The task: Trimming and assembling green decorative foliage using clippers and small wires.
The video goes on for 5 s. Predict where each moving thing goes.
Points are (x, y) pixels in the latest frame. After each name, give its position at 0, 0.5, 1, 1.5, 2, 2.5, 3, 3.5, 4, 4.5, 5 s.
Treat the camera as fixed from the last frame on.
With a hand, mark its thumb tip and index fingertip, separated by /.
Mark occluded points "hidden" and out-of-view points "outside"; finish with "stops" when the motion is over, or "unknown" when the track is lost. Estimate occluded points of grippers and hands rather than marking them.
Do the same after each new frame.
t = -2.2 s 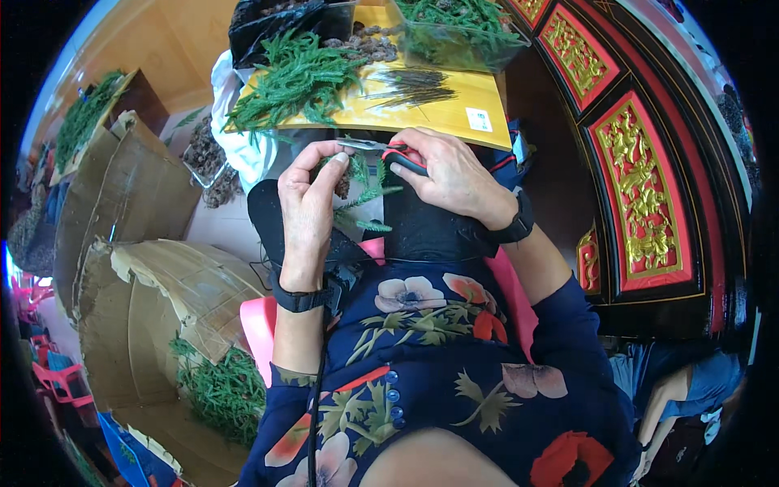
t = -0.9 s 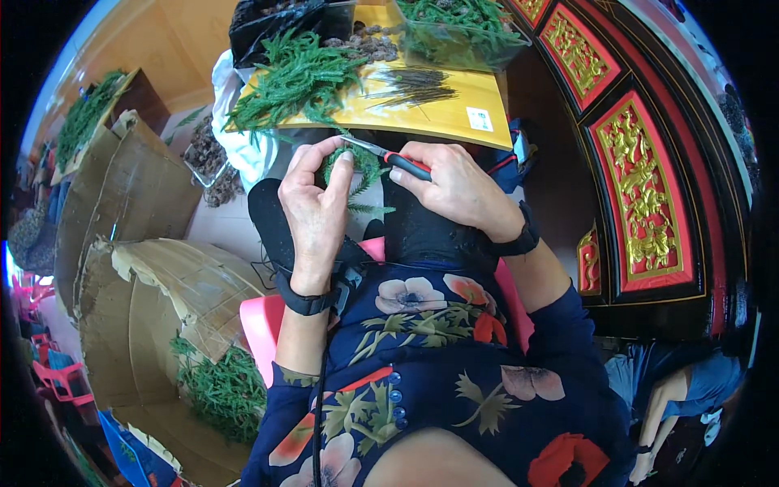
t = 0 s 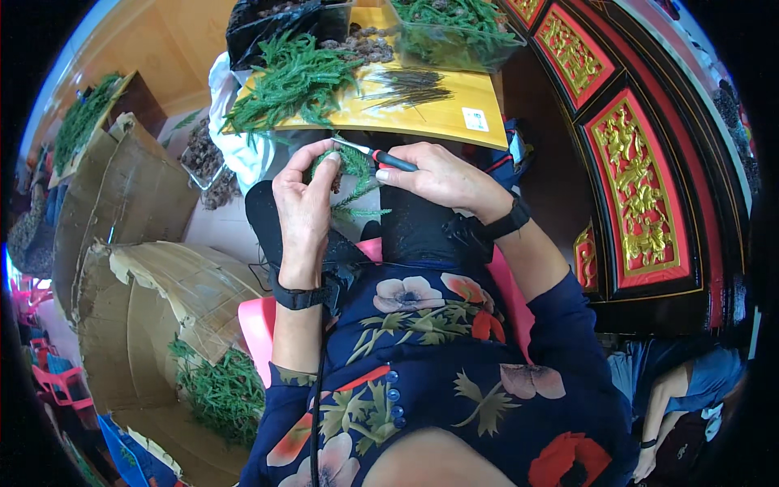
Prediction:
red and black pliers: (379, 156) (380, 156) (371, 151) (371, 145) (377, 148) (374, 152) (375, 152) (387, 157) (398, 154) (399, 162) (397, 156)
green sprig with attached pine cone: (353, 178) (354, 179) (349, 188) (353, 181) (360, 179) (358, 182) (360, 194) (363, 200) (365, 197) (367, 202) (354, 171)
left hand: (335, 155)/(337, 143) (336, 155)/(339, 144) (327, 151)/(337, 156) (330, 154)/(338, 152) (337, 155)/(343, 147) (340, 155)/(346, 149) (350, 160)/(355, 156) (352, 166)/(365, 149) (351, 165)/(372, 140) (356, 174)/(369, 137) (363, 169)/(307, 120)
right hand: (382, 176)/(393, 177) (380, 179)/(393, 180) (386, 165)/(397, 159) (404, 143)/(399, 123) (403, 178)/(385, 166) (392, 179)/(388, 173) (390, 171)/(395, 161) (399, 180)/(392, 169) (407, 181)/(402, 172) (405, 188)/(396, 171) (405, 179)/(406, 163)

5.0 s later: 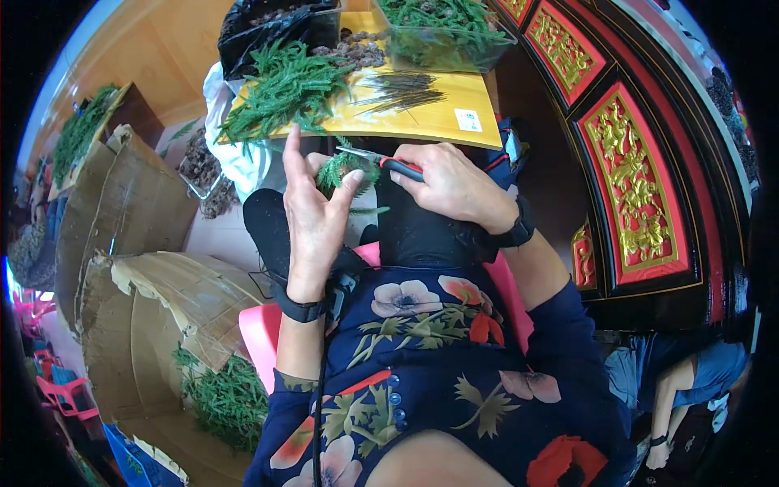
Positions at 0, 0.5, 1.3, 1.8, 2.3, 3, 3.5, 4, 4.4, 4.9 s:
red and black pliers: (386, 162) (383, 157) (457, 102) (478, 88) (466, 100) (476, 104) stops
left hand: (355, 176)/(298, 129) (355, 181)/(335, 151) (341, 174)/(307, 145) (353, 177)/(323, 146) (355, 177)/(328, 146) (357, 177)/(330, 148) (359, 177)/(335, 150) (349, 138)/(332, 115) (364, 85)/(354, 71) (374, 74)/(371, 62)
right hand: (398, 183)/(398, 168) (390, 177)/(401, 168) (465, 32)/(476, 44) (465, 96)/(484, 98) (450, 110)/(473, 99) (406, 98)/(408, 100) (425, 70)/(422, 70) (422, 70)/(421, 71) (417, 65)/(415, 67) (425, 69)/(424, 71)

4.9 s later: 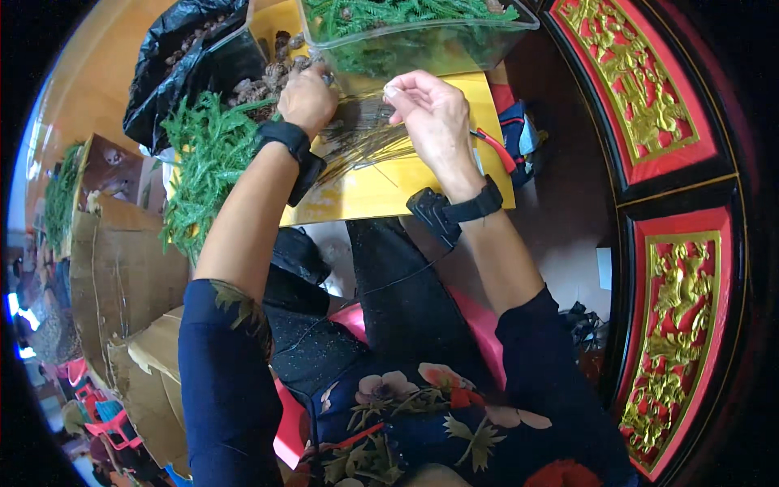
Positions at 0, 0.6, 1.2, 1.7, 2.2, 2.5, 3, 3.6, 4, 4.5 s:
thin dark wire: (369, 100) (382, 94) (316, 205) (254, 353) (271, 393) (270, 387) (281, 379) (273, 408) (276, 405) (276, 393)
small brown pine cone: hidden hidden (279, 205) (235, 361) (253, 382) (251, 380) (272, 374) (259, 389) (266, 393) (266, 388)
left hand: (329, 91)/(324, 71) (320, 72)/(318, 71) (275, 218)/(267, 180) (250, 373)/(198, 341) (271, 391)/(206, 367) (271, 384)/(220, 368) (279, 387)/(257, 355) (233, 395)/(237, 376) (239, 399)/(243, 378) (242, 395)/(243, 384)
right hand: (392, 91)/(392, 92) (406, 93)/(403, 85) (299, 184)/(272, 153) (281, 349)/(274, 340) (296, 387)/(289, 392) (297, 383)/(290, 385) (303, 377)/(298, 380) (298, 406)/(291, 410) (294, 401)/(291, 402) (296, 394)/(295, 390)

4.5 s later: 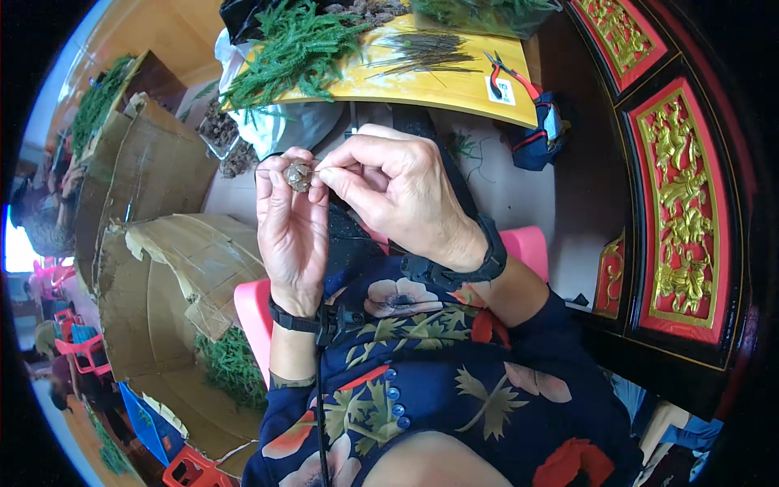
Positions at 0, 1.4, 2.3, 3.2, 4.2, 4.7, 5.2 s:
thin dark wire: (313, 169) (326, 164) (338, 154) (332, 171) (331, 168) (340, 180) hidden
small brown pine cone: (298, 175) (332, 184) (340, 187) (336, 188) (316, 184) (335, 191) (336, 186)
left hand: (268, 178)/(278, 160) (313, 179)/(317, 153) (335, 180)/(344, 165) (329, 183)/(340, 184) (333, 175)/(295, 144) (335, 190)/(318, 157) (350, 185)/(319, 150)
right hand: (334, 174)/(333, 172) (343, 153)/(334, 144) (335, 161)/(339, 165) (352, 167)/(344, 160) (361, 166)/(353, 146) (362, 185)/(351, 169) (356, 178)/(357, 166)

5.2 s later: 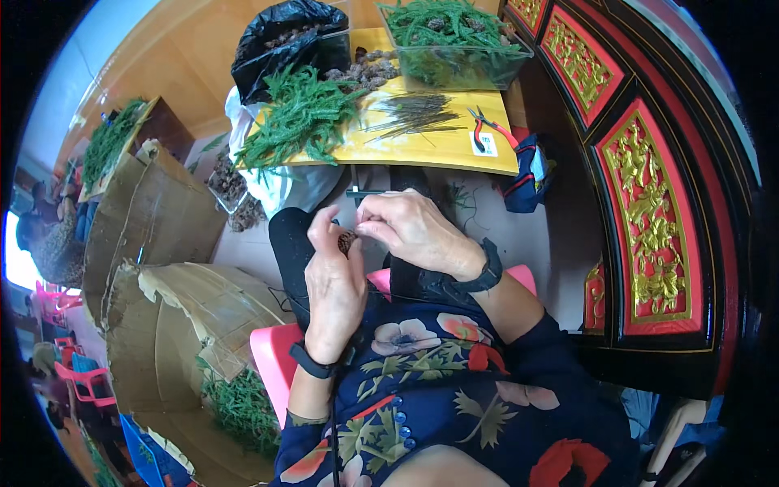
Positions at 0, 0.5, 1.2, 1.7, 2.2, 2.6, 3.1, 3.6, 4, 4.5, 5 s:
small brown pine cone: (346, 241) (371, 209) (382, 206) (387, 207) (360, 183) (357, 208) (358, 229) (370, 229) (346, 218) (346, 210) (337, 229)
green foliage sprig: hidden hidden (294, 90) (285, 83) (324, 168) (343, 180) (350, 195) (363, 219) (340, 212) (351, 221) (354, 239)
left hand: (357, 240)/(331, 210) (350, 199)/(335, 182) (284, 87)/(288, 85) (272, 90)/(283, 89) (287, 154)/(303, 150) (315, 174)/(308, 155) (334, 199)/(337, 186) (346, 208)/(352, 194) (315, 197)/(328, 181) (324, 203)/(334, 191) (333, 207)/(336, 206)
right hand: (362, 234)/(363, 224) (382, 201)/(376, 203) (397, 197)/(393, 198) (399, 196)/(394, 199) (377, 164)/(374, 162) (364, 193)/(363, 189) (364, 212)/(365, 205) (374, 210)/(381, 203) (355, 231)/(357, 203) (343, 224)/(358, 172) (340, 237)/(350, 155)

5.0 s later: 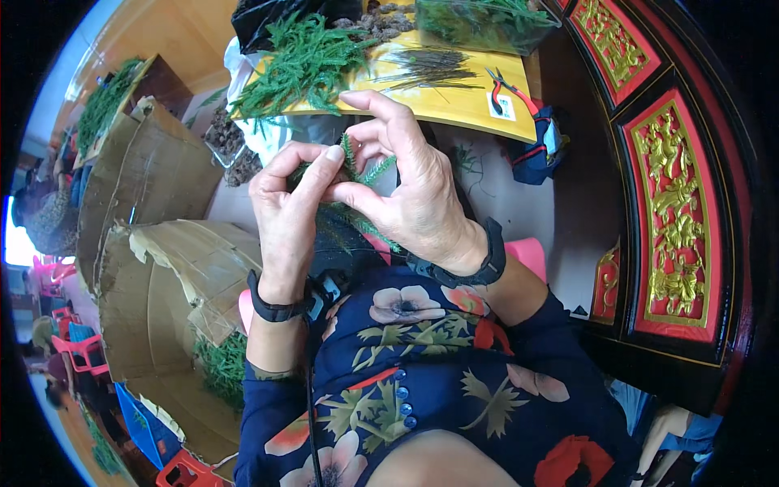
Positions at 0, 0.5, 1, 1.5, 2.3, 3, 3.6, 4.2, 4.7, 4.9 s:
thin dark wire: hidden hidden (349, 151) (364, 165) hidden hidden hidden hidden hidden hidden
small brown pine cone: (336, 183) (327, 192) (337, 198) (343, 204) (345, 198) (343, 189) (337, 209) (336, 217) (352, 216) (341, 217)
green foliage sprig: (355, 195) (351, 204) (355, 227) (351, 234) (356, 214) (353, 212) (355, 233) (352, 242) (357, 228) (354, 237)
left hand: (332, 157)/(337, 157) (326, 157)/(335, 160) (335, 166)/(346, 162) (344, 171)/(357, 171) (353, 168)/(358, 170) (340, 158)/(347, 161) (339, 171)/(353, 174) (349, 181)/(363, 189) (358, 181)/(362, 186) (345, 176)/(354, 181)
right hand: (338, 192)/(356, 97) (346, 179)/(350, 102) (364, 160)/(359, 158) (375, 170)/(370, 160) (381, 153)/(372, 136) (364, 162)/(355, 122) (368, 159)/(349, 143) (383, 179)/(370, 165) (376, 171)/(375, 160) (375, 171)/(369, 154)

